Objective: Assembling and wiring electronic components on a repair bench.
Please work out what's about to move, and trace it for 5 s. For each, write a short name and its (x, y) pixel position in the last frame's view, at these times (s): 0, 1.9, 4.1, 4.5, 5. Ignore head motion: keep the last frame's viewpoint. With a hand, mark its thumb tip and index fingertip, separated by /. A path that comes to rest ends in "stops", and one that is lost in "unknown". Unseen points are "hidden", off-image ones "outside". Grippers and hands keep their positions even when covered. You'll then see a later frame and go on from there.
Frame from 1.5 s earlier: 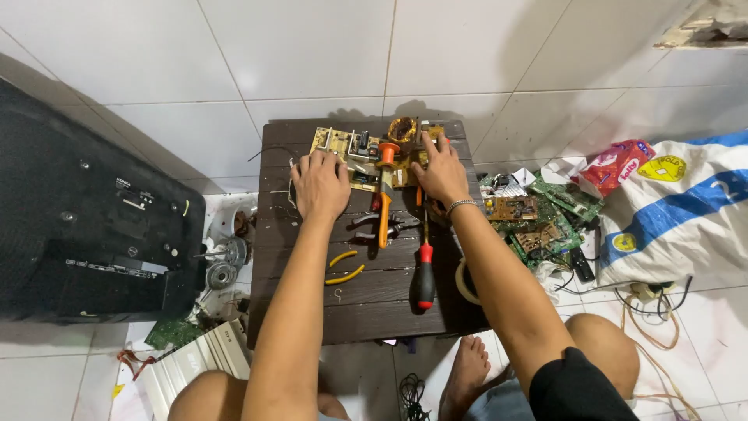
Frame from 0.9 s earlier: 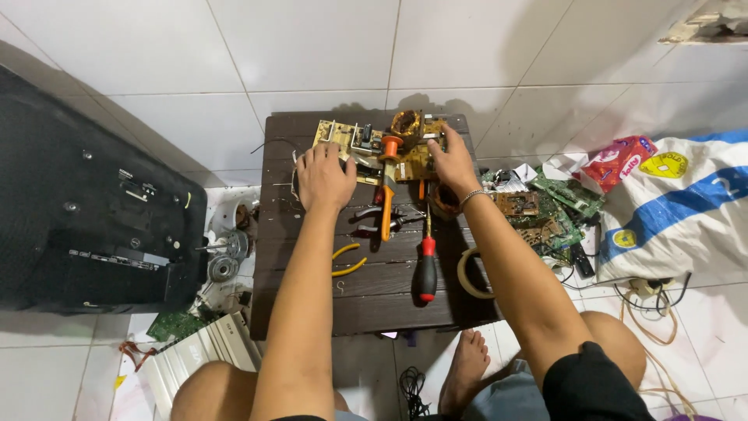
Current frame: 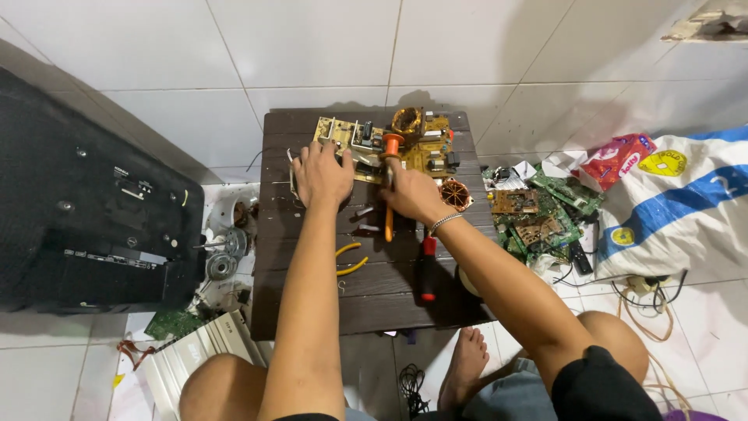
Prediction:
orange-handled paintbrush: (389, 206) (348, 168) hidden (360, 158) (340, 152)
large copper toroidal transformer with black top: hidden (312, 180) (313, 181) (320, 170) (313, 163)
left hand: (347, 152)/(336, 153) (335, 208)/(313, 185) (365, 251)/(349, 247) (345, 198)/(298, 147) (341, 188)/(284, 144)
right hand: (383, 195)/(387, 165) (339, 167)/(340, 152) unknown

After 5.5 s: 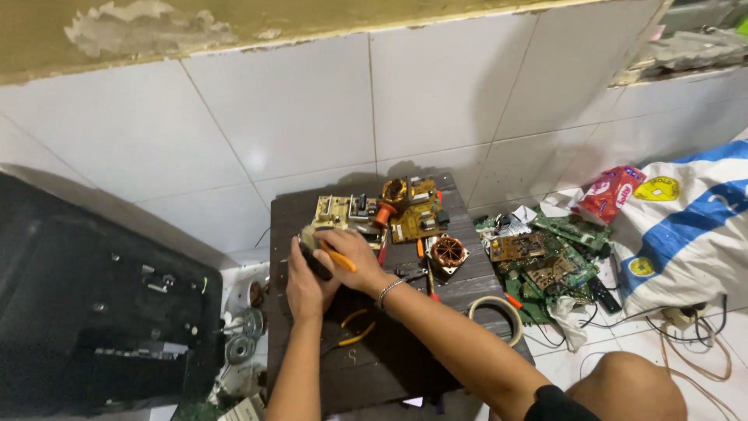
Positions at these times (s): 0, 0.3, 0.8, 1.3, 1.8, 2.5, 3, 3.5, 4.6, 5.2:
orange-handled paintbrush: (331, 251) (327, 256) (353, 242) (352, 238) (373, 227) (388, 264) stops
large copper toroidal transformer with black top: (316, 260) (323, 258) (328, 255) (330, 255) (334, 251) (319, 241) (324, 231) (307, 232) (328, 239) (324, 252)
left hand: (342, 272)/(295, 240) (342, 276)/(296, 243) (352, 276)/(293, 245) (359, 271)/(295, 239) (361, 272)/(298, 238) (347, 259)/(324, 234) (285, 223)/(300, 218) (265, 225)/(282, 219) (339, 236)/(311, 228) (353, 273)/(332, 239)
right hand: (316, 254)/(312, 236) (316, 261)/(315, 244) (330, 243)/(332, 228) (336, 237)/(336, 230) (357, 229)/(358, 222) (402, 233)/(378, 223) (349, 250)/(346, 209) (361, 250)/(364, 246) (338, 233)/(338, 237) (344, 249)/(345, 246)

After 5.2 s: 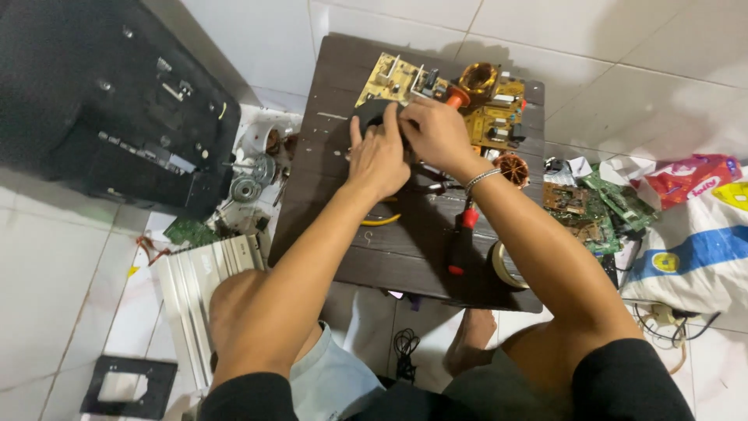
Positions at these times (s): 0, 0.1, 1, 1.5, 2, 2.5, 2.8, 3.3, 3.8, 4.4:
large copper toroidal transformer with black top: (376, 122) (374, 124) (385, 138) (382, 136) (373, 131) stops
copper-wound motor stator: (511, 171) (511, 171) (511, 171) (517, 181) (524, 179) (503, 190) stops
left hand: (399, 159)/(390, 109) (403, 161)/(388, 103) (414, 159)/(391, 136) (407, 160)/(384, 147) (393, 158)/(372, 141) (328, 112)/(299, 78) (186, 148)/(173, 141) (264, 239)/(233, 229) (273, 221)/(271, 211) (234, 280)/(204, 279)
right hand: (401, 127)/(404, 124) (402, 128)/(403, 124) (489, 105)/(486, 96) (504, 175)/(523, 162) (504, 191)/(531, 162) (499, 152)/(516, 137) (446, 148)/(447, 106) (434, 183)/(433, 149) (431, 184)/(430, 160) (442, 185)/(435, 164)

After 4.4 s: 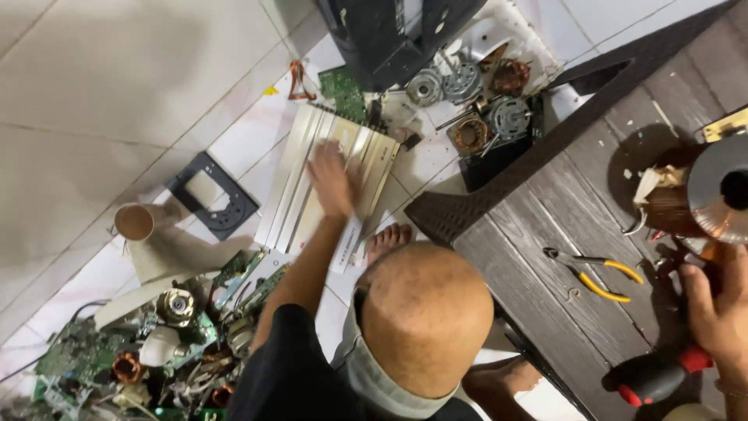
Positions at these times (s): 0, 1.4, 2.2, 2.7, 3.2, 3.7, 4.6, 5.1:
bent copper wire coil: (299, 81) outside outside outside outside outside outside outside
left hand: (358, 161)/(333, 139) outside outside outside outside outside outside outside
right hand: (691, 268)/(708, 239) outside outside outside outside outside outside outside

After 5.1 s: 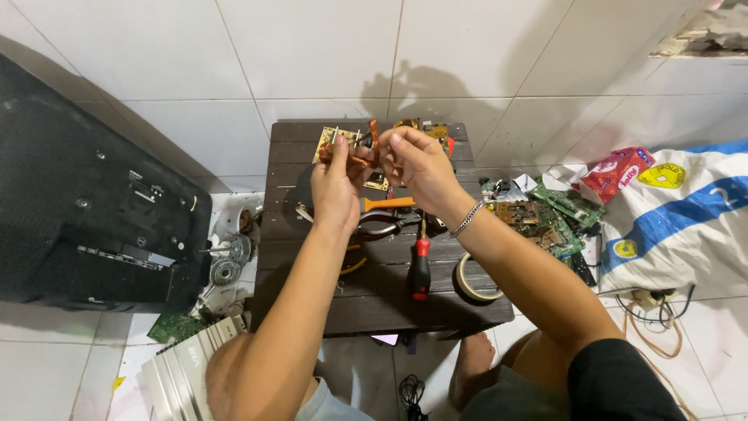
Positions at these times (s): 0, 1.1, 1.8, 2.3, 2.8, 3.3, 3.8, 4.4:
bent copper wire coil: (360, 147) (382, 144) (377, 138) stops
left hand: (339, 137)/(349, 150) (358, 132)/(370, 149) (348, 140)/(360, 145) (356, 145)/(364, 146) (360, 148)/(364, 147) (362, 149)/(365, 148) (368, 152)/(368, 150) (370, 149)/(370, 159)
right hand: (392, 139)/(385, 143) (399, 140)/(394, 148) (390, 130)/(386, 133) (391, 131)/(387, 133) (392, 130)/(388, 132) (395, 128)/(391, 130) (386, 136)/(388, 130) (384, 131)/(385, 127)

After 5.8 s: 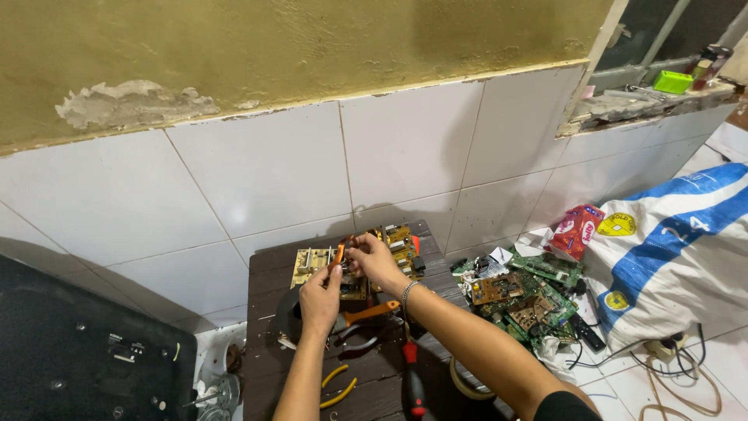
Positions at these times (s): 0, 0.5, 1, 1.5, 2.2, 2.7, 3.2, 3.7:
bent copper wire coil: (347, 251) (347, 252) (347, 253) (349, 253) (346, 267) (344, 263) (347, 259) (350, 259)
right hand: (351, 249)/(351, 246) (360, 236)/(355, 238) (359, 237)/(356, 240) (360, 238)/(358, 241) (355, 238)/(360, 251) (354, 244)/(357, 250) stops

